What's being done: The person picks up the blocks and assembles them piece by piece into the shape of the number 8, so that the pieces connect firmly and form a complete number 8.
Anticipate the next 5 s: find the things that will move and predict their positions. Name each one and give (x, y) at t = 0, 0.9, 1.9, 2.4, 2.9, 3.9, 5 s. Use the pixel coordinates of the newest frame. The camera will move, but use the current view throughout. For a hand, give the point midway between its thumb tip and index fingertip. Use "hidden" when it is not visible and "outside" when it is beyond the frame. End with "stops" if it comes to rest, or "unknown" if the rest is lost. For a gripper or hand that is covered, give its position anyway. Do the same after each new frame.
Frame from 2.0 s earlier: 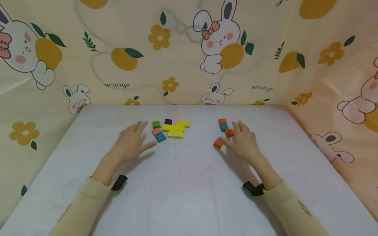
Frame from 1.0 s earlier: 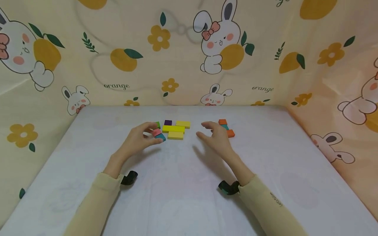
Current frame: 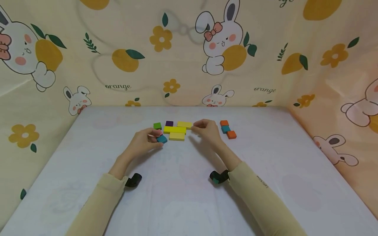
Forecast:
small teal block: (162, 140) (162, 140) (161, 140) (163, 146) (167, 153) stops
long bright yellow block: (175, 130) (175, 130) (174, 130) (174, 130) (174, 130) (175, 130) (185, 129)
left hand: (166, 139) (164, 141) (163, 141) (166, 145) (169, 152) stops
right hand: (196, 126) (194, 127) (189, 129) (187, 130) (187, 131) (187, 130) (198, 129)

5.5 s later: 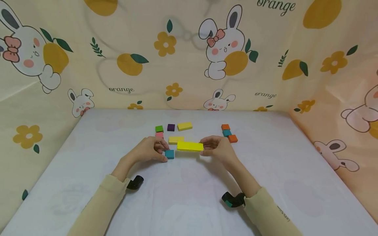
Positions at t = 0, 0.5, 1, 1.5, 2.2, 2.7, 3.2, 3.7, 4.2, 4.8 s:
long bright yellow block: (190, 147) (187, 157) stops
left hand: (172, 154) (171, 154) (173, 152) (173, 152) (173, 152) (173, 152) (173, 152) (171, 144) (166, 139) (162, 133)
right hand: (204, 148) (200, 157) stops

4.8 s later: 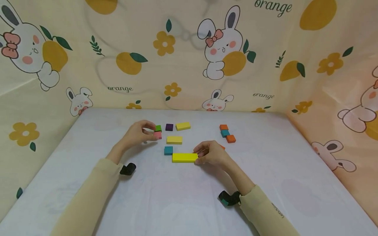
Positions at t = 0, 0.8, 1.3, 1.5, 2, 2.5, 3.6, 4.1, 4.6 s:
small pink block: (158, 136) (157, 135) (158, 136) (157, 136) (158, 135) (162, 148) (167, 166) stops
left hand: (160, 133) (160, 134) (160, 134) (160, 135) (160, 133) (165, 147) (170, 164) stops

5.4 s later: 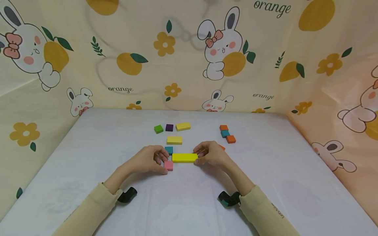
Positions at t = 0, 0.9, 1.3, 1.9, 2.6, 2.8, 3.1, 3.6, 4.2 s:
right hand: (197, 157) (197, 157) (199, 155) (209, 143) (229, 144) (227, 146) (223, 149) stops

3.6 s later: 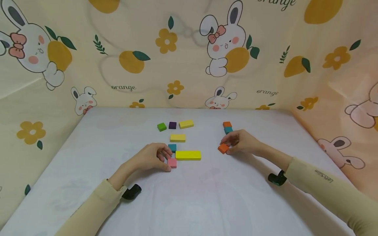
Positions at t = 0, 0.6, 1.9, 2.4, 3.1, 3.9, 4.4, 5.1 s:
small orange block: (223, 148) (223, 149) (212, 140) (205, 144) (205, 147) stops
right hand: (228, 148) (228, 148) (216, 141) (209, 144) stops

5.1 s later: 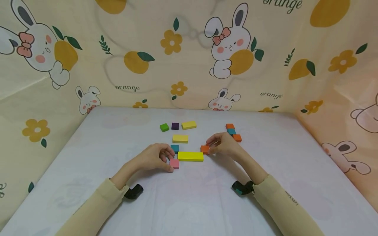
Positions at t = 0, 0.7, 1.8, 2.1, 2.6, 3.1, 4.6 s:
small orange block: (237, 138) (237, 138) (237, 138) (236, 137) (237, 138) (238, 138) (215, 151)
right hand: (211, 148) (215, 141) (241, 134) (241, 136) (241, 138) (243, 138) (220, 152)

